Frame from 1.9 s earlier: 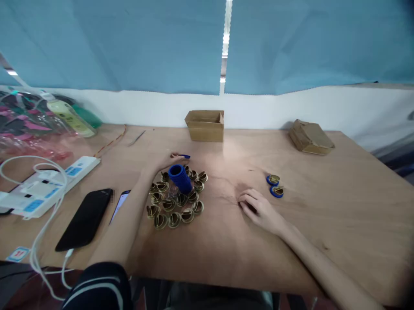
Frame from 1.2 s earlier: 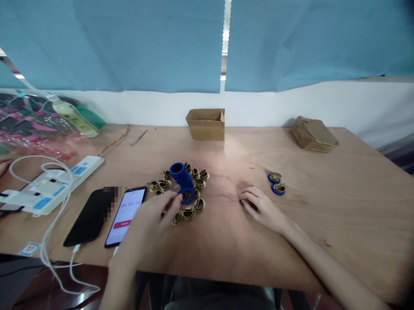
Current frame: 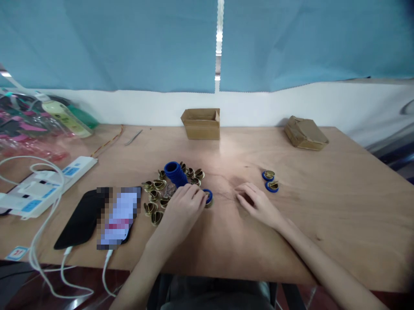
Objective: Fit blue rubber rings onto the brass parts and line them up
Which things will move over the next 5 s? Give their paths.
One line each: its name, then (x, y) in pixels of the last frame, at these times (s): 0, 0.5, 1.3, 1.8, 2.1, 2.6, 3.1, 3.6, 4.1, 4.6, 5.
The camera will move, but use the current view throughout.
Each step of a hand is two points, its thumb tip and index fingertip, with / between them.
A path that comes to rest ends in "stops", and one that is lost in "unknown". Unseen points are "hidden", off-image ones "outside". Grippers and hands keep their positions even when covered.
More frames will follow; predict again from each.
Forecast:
blue rubber ring: (207, 197) (229, 197) (226, 204) (226, 208) (226, 208) (231, 197) stops
round brass part: (208, 201) (230, 201) (226, 204) (227, 208) (227, 208) (231, 198) stops
left hand: (201, 197)/(204, 200) (227, 201)/(230, 199) (225, 207)/(229, 200) (229, 213)/(230, 206) (229, 213)/(230, 203) (225, 201)/(229, 191) (225, 198)/(227, 198) (226, 200)/(228, 200) (227, 197)/(226, 199) (232, 207)/(229, 189) (232, 208)/(233, 193)
right hand: (239, 196)/(234, 195) (233, 199)/(228, 192) (230, 208)/(228, 202) (232, 205)/(228, 208) (231, 206)/(229, 206) (238, 198)/(234, 198) (238, 202)/(232, 195) (235, 201)/(229, 200) stops

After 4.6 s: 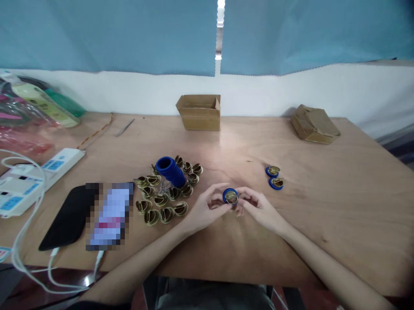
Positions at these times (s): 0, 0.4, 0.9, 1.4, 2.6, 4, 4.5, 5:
left hand: (233, 207)/(230, 187) (233, 208)/(235, 191) (236, 207)/(237, 193) (228, 197)/(230, 196) (235, 214)/(232, 197) unknown
right hand: (236, 200)/(230, 197) (236, 200)/(232, 197) (239, 197)/(235, 198) (236, 196)/(234, 197) (232, 211)/(228, 199) (232, 203)/(231, 197) stops

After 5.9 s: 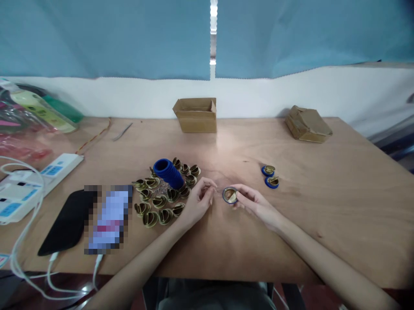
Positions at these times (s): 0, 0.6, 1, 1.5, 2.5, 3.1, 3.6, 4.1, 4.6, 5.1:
blue rubber ring: (230, 195) (226, 205) (223, 201) (222, 201) (230, 216) (226, 211) (226, 210) stops
round brass part: (230, 195) (226, 202) (223, 198) (223, 199) (232, 215) (228, 209) stops
small metal pin: (218, 190) hidden hidden hidden hidden (233, 196) (233, 196) (240, 187) (233, 199) hidden
left hand: (216, 187)/(215, 190) (233, 215)/(231, 193) (228, 207)/(231, 195) (226, 205)/(227, 186) (233, 226)/(239, 192) (230, 219)/(233, 197) (229, 219)/(234, 202) (229, 218)/(229, 194) (231, 220)/(227, 192) (234, 221)/(230, 196)
right hand: (234, 195)/(226, 190) (232, 202)/(225, 197) (232, 200)/(225, 196) (229, 203)/(226, 204) (235, 193)/(237, 201) (234, 195)/(238, 206) (233, 196)/(234, 201) (240, 190)/(242, 199) (233, 199)/(237, 211) (231, 209)/(236, 210)

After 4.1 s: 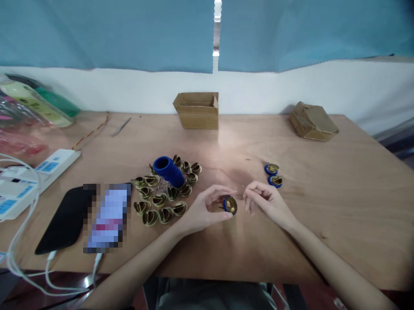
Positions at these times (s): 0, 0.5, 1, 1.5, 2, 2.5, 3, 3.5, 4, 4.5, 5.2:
small metal pin: (244, 186) (236, 199) hidden hidden hidden hidden hidden hidden hidden hidden hidden
left hand: (232, 218)/(232, 194) (235, 221)/(230, 192) (237, 221)/(234, 196) (234, 216)/(237, 202) (225, 211)/(235, 195) (227, 210)/(239, 200) (225, 211)/(237, 201) (226, 211)/(236, 204) (228, 216)/(237, 209) stops
right hand: (245, 190)/(246, 199) (236, 199)/(240, 211) (235, 210)/(239, 210) (232, 213)/(236, 213) (232, 209)/(231, 211) (235, 208)/(232, 214) (234, 209)/(230, 211) (235, 211)/(230, 212) (233, 216)/(230, 213) (232, 212)/(232, 205) (236, 205)/(236, 200)

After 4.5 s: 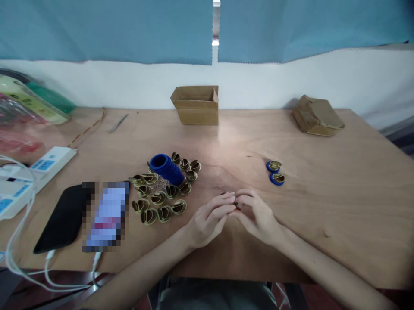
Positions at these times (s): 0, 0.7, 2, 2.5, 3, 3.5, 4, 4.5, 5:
blue rubber ring: hidden hidden (225, 204) (232, 204) (277, 199) (283, 193) (244, 180) (225, 153) (225, 153)
round brass part: hidden hidden (223, 207) (233, 203) (278, 196) (284, 190) (245, 178) (226, 150) (226, 150)
left hand: (228, 212)/(237, 206) (230, 213)/(237, 207) (223, 210)/(228, 198) (233, 212)/(234, 192) (230, 208)/(234, 206) stops
right hand: (233, 211)/(233, 204) (237, 203)/(238, 199) (228, 213)/(228, 212) (242, 201)/(243, 207) (284, 193)/(291, 197) (284, 189)/(299, 197) (248, 178)/(250, 186) (242, 181)/(236, 178) (229, 171)/(224, 169)

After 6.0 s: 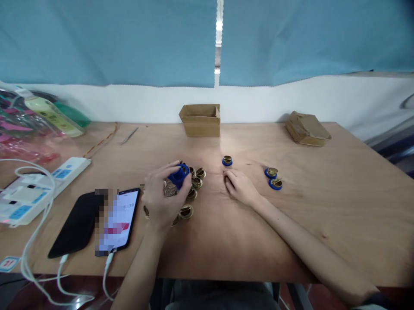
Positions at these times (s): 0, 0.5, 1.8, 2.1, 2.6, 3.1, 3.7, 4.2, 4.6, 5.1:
blue rubber ring: (175, 169) (204, 174) (203, 173) (203, 172) (210, 175) (218, 178) (229, 185) stops
round brass part: (201, 173) (201, 173) hidden hidden hidden (218, 178) (230, 190) (230, 189) (231, 187) (232, 186)
left hand: (187, 176)/(178, 167) (206, 179)/(208, 170) (197, 172)/(205, 167) (198, 172)/(205, 167) (197, 174)/(206, 168) (211, 177)/(222, 175) (228, 191)/(235, 186) (230, 193)/(236, 189) (227, 186)/(229, 174) (228, 183)/(230, 177)
right hand: (228, 179)/(223, 180) (227, 179)/(223, 180) (227, 179)/(223, 180) (226, 179)/(223, 180) (227, 180)/(222, 180) (230, 176)/(226, 177) (229, 191)/(225, 185) (231, 190)/(224, 185) (233, 188)/(228, 185) (236, 185)/(230, 183)

